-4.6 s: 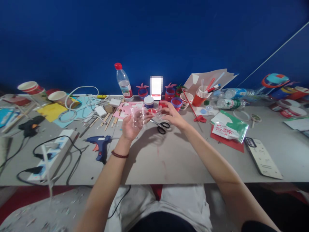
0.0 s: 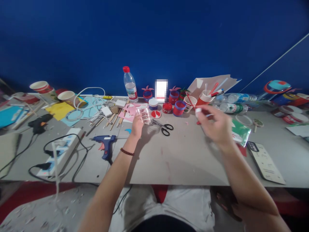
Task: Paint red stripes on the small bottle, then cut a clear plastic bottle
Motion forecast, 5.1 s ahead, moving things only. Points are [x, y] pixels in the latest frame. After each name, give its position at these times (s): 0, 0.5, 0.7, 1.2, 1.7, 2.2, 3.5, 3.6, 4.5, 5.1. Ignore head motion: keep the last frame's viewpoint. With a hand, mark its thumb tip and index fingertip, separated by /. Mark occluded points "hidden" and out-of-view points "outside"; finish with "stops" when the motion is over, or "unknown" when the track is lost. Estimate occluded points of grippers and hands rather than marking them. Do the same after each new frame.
clear plastic bottle bottom: [144, 115] [147, 116] [146, 116] [149, 116] [150, 117] [149, 119] [153, 123] [153, 123] [154, 122] [156, 124]
black-handled scissors: [163, 128] [163, 128] [163, 128] [164, 127] [169, 129] [172, 127] [169, 131] [170, 131] [172, 130] [172, 130]
clear plastic offcut with white patch: [198, 111] [217, 117] stops
left hand: [142, 114]/[144, 110] [144, 113]/[146, 110] [144, 114]/[146, 110] [157, 120]/[150, 114] [156, 120]/[146, 110] [154, 122]/[146, 113] [156, 124]/[154, 114] [156, 124]/[154, 114] [157, 124]/[153, 114] [160, 128]/[158, 116]
right hand: [193, 114]/[190, 111] [214, 120]/[220, 114] [224, 114]/[225, 112] [168, 131]/[166, 128] [171, 132]/[172, 130] [172, 128]/[174, 130] [164, 135]/[170, 138] [165, 135]/[170, 139] [168, 134]/[176, 138] [169, 134]/[177, 137]

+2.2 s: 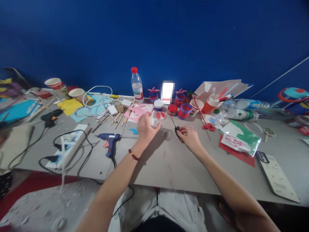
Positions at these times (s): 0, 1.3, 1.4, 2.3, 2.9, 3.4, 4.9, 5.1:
clear plastic bottle bottom: [154, 120] [157, 124] [158, 125] [158, 124] [160, 126] [161, 126] [161, 129] [161, 130]
black-handled scissors: [177, 130] [174, 134] [174, 134] [177, 133] [177, 133] [178, 133] stops
left hand: [158, 123]/[152, 114] [160, 126]/[159, 116] [160, 126]/[159, 116] [161, 126]/[159, 116] [164, 130]/[163, 118] [164, 130]/[162, 118] [166, 137]/[164, 124] [166, 138]/[166, 126]
right hand: [176, 131]/[178, 132] [168, 137]/[174, 141] [169, 137]/[174, 141] [172, 137]/[180, 141] [173, 137]/[181, 141] [174, 136]/[183, 141] [178, 137]/[187, 141] [176, 138]/[186, 141]

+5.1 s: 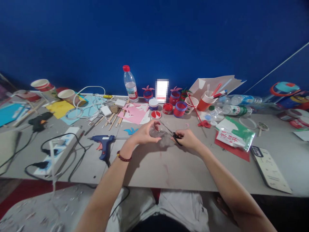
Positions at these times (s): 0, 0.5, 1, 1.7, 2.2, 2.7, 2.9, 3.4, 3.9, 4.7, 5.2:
left hand: [160, 138]/[160, 125] [159, 140]/[160, 128] [159, 140]/[158, 122] [162, 134]/[159, 120] [163, 137]/[161, 122] [160, 139]/[160, 125] [161, 137]/[157, 119] [160, 134]/[158, 122] [160, 135]/[159, 124] [158, 136]/[159, 127] [159, 138]/[160, 129]

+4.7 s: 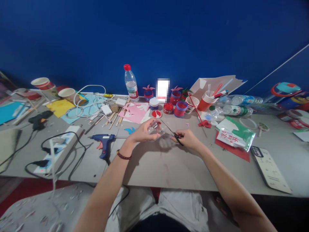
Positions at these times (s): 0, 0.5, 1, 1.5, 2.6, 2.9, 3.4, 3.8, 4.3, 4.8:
clear plastic bottle bottom: [154, 128] [156, 131] [156, 132] [159, 136] [157, 130] [156, 128] [155, 131] [156, 130] [157, 125] [157, 126]
left hand: [159, 136]/[160, 126] [160, 138]/[161, 129] [160, 138]/[161, 129] [162, 143]/[165, 134] [158, 125]/[161, 122] [163, 134]/[158, 125] [161, 134]/[158, 128] [158, 128]/[160, 125] [162, 127]/[161, 120] [163, 128]/[160, 121]

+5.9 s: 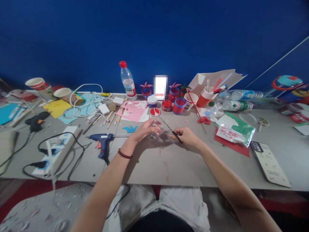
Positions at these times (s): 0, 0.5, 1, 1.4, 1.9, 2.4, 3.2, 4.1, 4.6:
clear plastic bottle bottom: [154, 131] [153, 131] [154, 132] [153, 134] [154, 137] [153, 137] [159, 127] [153, 119] [153, 118]
black-handled scissors: [173, 133] [174, 132] [173, 133] [174, 133] [173, 135] [173, 134] [175, 128] stops
left hand: [159, 128]/[160, 124] [156, 126]/[159, 124] [157, 129]/[160, 128] [153, 127]/[161, 129] [155, 128]/[163, 133] [153, 128]/[163, 134] [159, 125]/[162, 122] [160, 123]/[153, 112] [159, 122]/[151, 111]
right hand: [167, 137]/[180, 138] [168, 136]/[182, 137] [167, 138]/[181, 138] [168, 137]/[182, 137] [167, 139]/[179, 139] [166, 139]/[180, 139] [169, 130]/[178, 136] [171, 128]/[173, 135] [170, 129]/[172, 136]

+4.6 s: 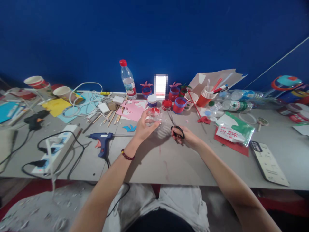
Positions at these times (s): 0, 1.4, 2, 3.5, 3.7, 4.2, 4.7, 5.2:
clear plastic bottle bottom: [154, 117] [155, 123] [155, 122] [155, 124] [156, 126] [154, 125] [154, 127] [155, 129]
black-handled scissors: [174, 126] [172, 131] [173, 130] [173, 131] stops
left hand: [160, 121]/[152, 110] [162, 125]/[155, 114] [158, 125]/[155, 114] [159, 129]/[156, 115] [162, 132]/[159, 118] [160, 132]/[158, 119] [159, 134]/[159, 123] [159, 136]/[160, 126]
right hand: [171, 128]/[173, 135] [165, 134]/[175, 138] [167, 134]/[177, 137] [169, 135]/[178, 138] [167, 136]/[179, 138] [167, 134]/[180, 138] [168, 137]/[181, 137] [168, 137]/[180, 138]

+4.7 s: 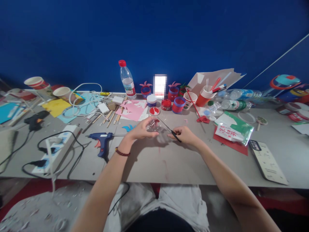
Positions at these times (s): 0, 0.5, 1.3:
left hand: [158, 133]/[158, 123] [158, 136]/[159, 126] [158, 127]/[157, 117]

